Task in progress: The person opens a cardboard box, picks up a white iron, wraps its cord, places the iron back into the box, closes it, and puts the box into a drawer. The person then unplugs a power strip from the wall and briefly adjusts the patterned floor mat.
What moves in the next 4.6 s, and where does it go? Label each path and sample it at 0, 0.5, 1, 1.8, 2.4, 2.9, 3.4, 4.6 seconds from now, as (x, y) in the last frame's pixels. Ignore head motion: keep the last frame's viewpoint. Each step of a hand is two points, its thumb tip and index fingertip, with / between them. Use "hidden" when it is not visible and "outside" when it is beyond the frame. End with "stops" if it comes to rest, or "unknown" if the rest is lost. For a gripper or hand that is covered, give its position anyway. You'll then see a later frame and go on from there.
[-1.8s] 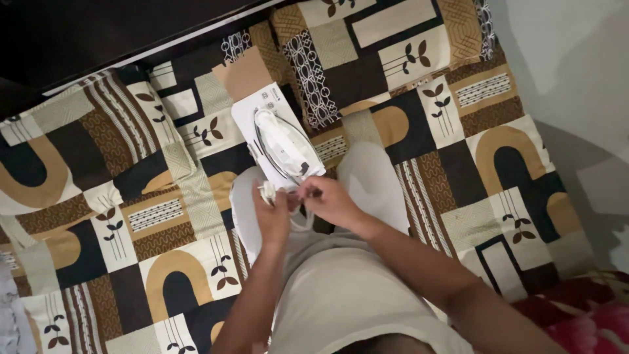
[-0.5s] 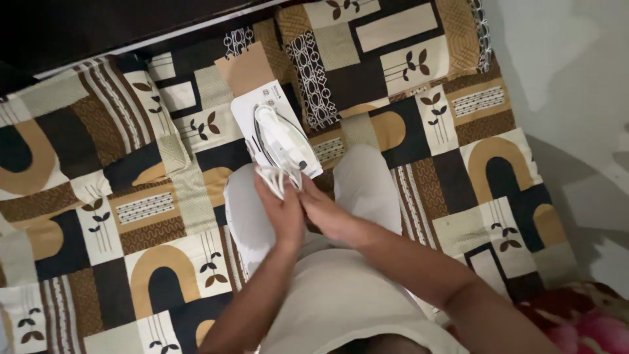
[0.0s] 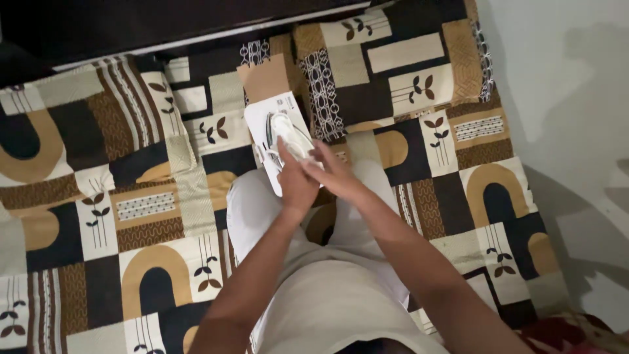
white iron with cord: (293, 141) (286, 142) (284, 141) (338, 137) (379, 136) (287, 139) (288, 156) (297, 152)
white Crompton cardboard box: (281, 141) (281, 141) (281, 141) (283, 143) (292, 140) (296, 145) (293, 155) (297, 149)
left hand: (314, 164)/(275, 138) (302, 170)/(249, 145) (306, 174)/(261, 133) (288, 169)/(259, 150) (334, 181)/(332, 160) (335, 225)/(338, 192) (330, 235)/(336, 203) (291, 178)/(292, 166)
right hand: (308, 163)/(315, 143) (286, 169)/(292, 144) (286, 166)/(290, 130) (338, 152)/(340, 122) (393, 169)/(383, 130) (289, 142)/(286, 121) (291, 170)/(291, 141) (300, 162)/(299, 146)

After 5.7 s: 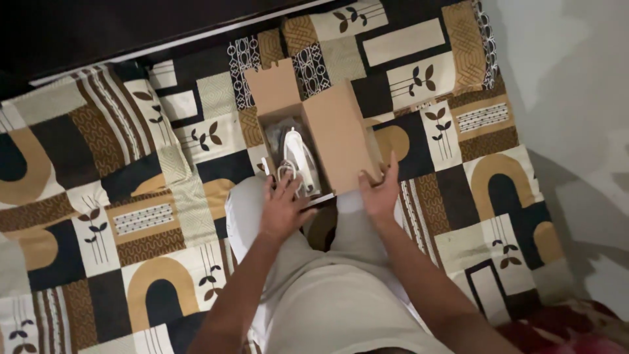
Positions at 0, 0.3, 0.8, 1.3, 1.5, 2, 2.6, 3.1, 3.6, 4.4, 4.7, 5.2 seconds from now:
white Crompton cardboard box: (300, 153) (300, 155) (303, 155) (304, 156) (305, 154) (296, 159) (294, 158) (294, 157) (293, 157) (318, 124) (352, 128) (342, 150)
left hand: (307, 208)/(306, 198) (309, 214)/(306, 210) (304, 198)/(300, 178) (251, 91)/(257, 89) (289, 155)/(291, 140) (268, 165)/(268, 158) (275, 163)/(264, 154) (277, 161)/(271, 163) (298, 166)/(271, 147) (299, 140)/(285, 111) (294, 13)/outside outside
right hand: (359, 175)/(390, 149) (354, 176)/(382, 149) (350, 178)/(358, 160) (352, 180)/(358, 159) (349, 181)/(357, 155) (298, 205)/(279, 186) (283, 214)/(283, 179) (289, 208)/(291, 176) (314, 171)/(313, 155) (329, 142)/(338, 114) (359, 146)/(345, 144) (351, 162)/(338, 161)

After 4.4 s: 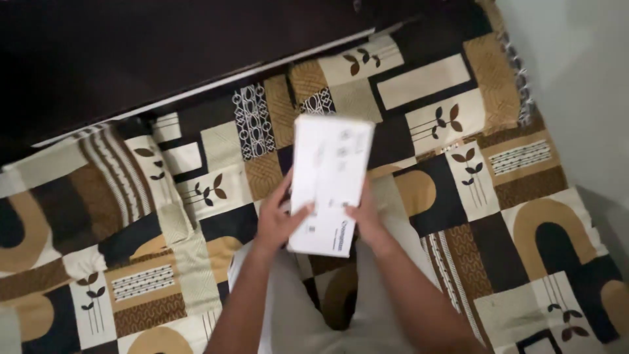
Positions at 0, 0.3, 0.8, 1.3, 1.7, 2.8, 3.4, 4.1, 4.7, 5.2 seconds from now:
white Crompton cardboard box: (330, 185) (370, 182) (359, 209) (391, 91) (390, 85) outside (310, 3) (297, 6) outside outside
long dark storage lid with white edge: (172, 49) (172, 49) (172, 49) (172, 49) outside outside outside outside outside outside
left hand: (308, 207)/(292, 174) (300, 63)/(294, 39) outside unknown
right hand: (344, 205)/(353, 168) (378, 196)/(362, 192) (370, 216)/(355, 212) (395, 93)/(383, 96) (388, 82)/(386, 90) outside outside outside outside outside

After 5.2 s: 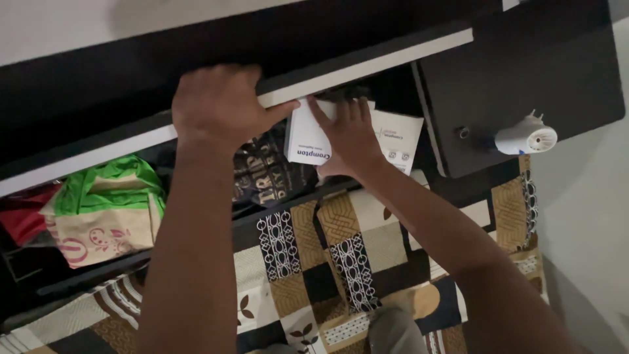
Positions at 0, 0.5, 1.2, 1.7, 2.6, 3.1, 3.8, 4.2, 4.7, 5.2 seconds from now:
white Crompton cardboard box: (354, 140) (383, 174) (377, 143) (359, 152) (345, 156) (348, 177) (358, 226) stops
long dark storage lid with white edge: (211, 98) (191, 98) (193, 97) (201, 98) (221, 96) (217, 96) (223, 91) (228, 86) (235, 96) (233, 94)
black bag with gold lettering: (265, 169) (265, 169) (265, 169) (265, 169) (265, 169) (265, 169) (265, 169) (265, 157) (245, 188) (257, 173)
pink and white plastic bag: (325, 130) (325, 130) (325, 130) (325, 130) (325, 130) (325, 130) (320, 136) (310, 123) (296, 145) (305, 155)
left hand: (295, 108)/(251, 90) (292, 110)/(247, 91) (292, 108)/(248, 90) (296, 109)/(250, 90) (294, 109)/(249, 93) (294, 109)/(249, 90) (290, 108)/(250, 76) (284, 106)/(285, 59) stops
right hand: (325, 173)/(312, 95) (359, 179)/(410, 113) (339, 119)/(389, 78) (329, 190)/(331, 119) (336, 196)/(320, 150) (322, 217)/(288, 202) (314, 159)/(328, 130) (290, 127)/(295, 134) (227, 171)/(231, 139) (306, 195)/(300, 134)

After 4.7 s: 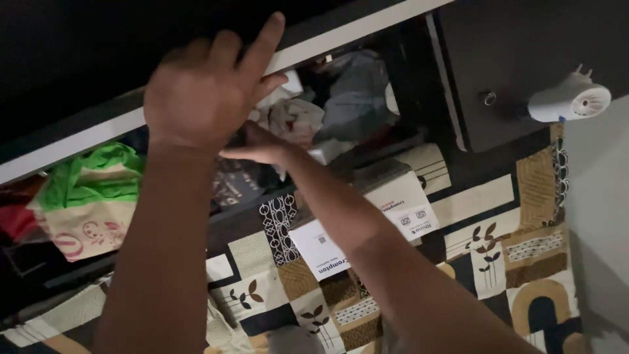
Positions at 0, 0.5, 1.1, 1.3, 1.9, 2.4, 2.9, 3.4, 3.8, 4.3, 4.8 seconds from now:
white Crompton cardboard box: (362, 220) (362, 220) (359, 212) (372, 195) (343, 111) (344, 113) (345, 112) (345, 112) (345, 112) (345, 112) hidden
long dark storage lid with white edge: (211, 67) (201, 64) (184, 48) (169, 48) (154, 67) (197, 40) (197, 58) (188, 93) (216, 127) outside (295, 248)
black bag with gold lettering: (239, 175) (243, 161) (243, 161) (243, 161) (243, 161) (243, 161) (239, 165) (245, 164) (259, 177) hidden hidden
pink and white plastic bag: (293, 123) (300, 136) (295, 126) (295, 126) hidden hidden hidden hidden hidden hidden hidden
left hand: (277, 82)/(265, 20) (279, 81)/(266, 20) (276, 76)/(265, 13) (271, 73)/(262, 8) (279, 82)/(267, 13) (278, 89)/(264, 24) (278, 83)/(257, 16) (276, 85)/(248, 21) (287, 99)/(246, 53) (308, 191)/(295, 162) (307, 193)/(306, 179)
right hand: (219, 156)/(223, 118) (307, 180)/(297, 109) (358, 254)/(315, 198) (374, 244)/(341, 176) (340, 148)/(299, 112) (347, 154)/(309, 119) (250, 193)/(237, 141) (246, 179)/(238, 132) (379, 177)/(396, 152) (402, 159)/(364, 142) (359, 169)/(346, 167)

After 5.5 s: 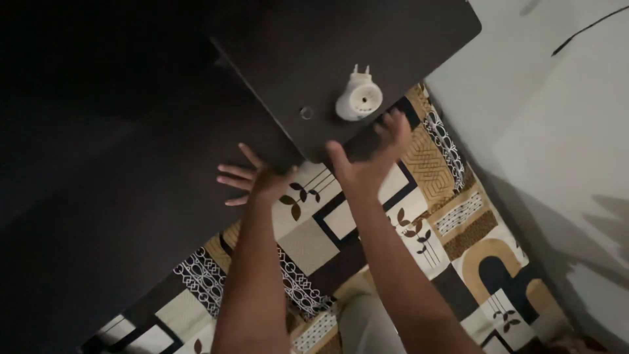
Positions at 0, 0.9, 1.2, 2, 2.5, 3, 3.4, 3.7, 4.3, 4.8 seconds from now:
white plug-in mosquito repellent: (359, 97) (598, 72) outside hidden hidden hidden hidden hidden hidden hidden
left hand: (299, 165)/(237, 149) (294, 147)/(264, 139) (431, 139)/(410, 77) (429, 135)/(390, 77) (428, 138)/(389, 80) (428, 140)/(389, 82) (425, 141)/(389, 79) (432, 141)/(394, 81) (399, 127)/(394, 77) (322, 116)/(315, 102)
right hand: (332, 148)/(396, 125) (558, 89)/(617, 50) unknown

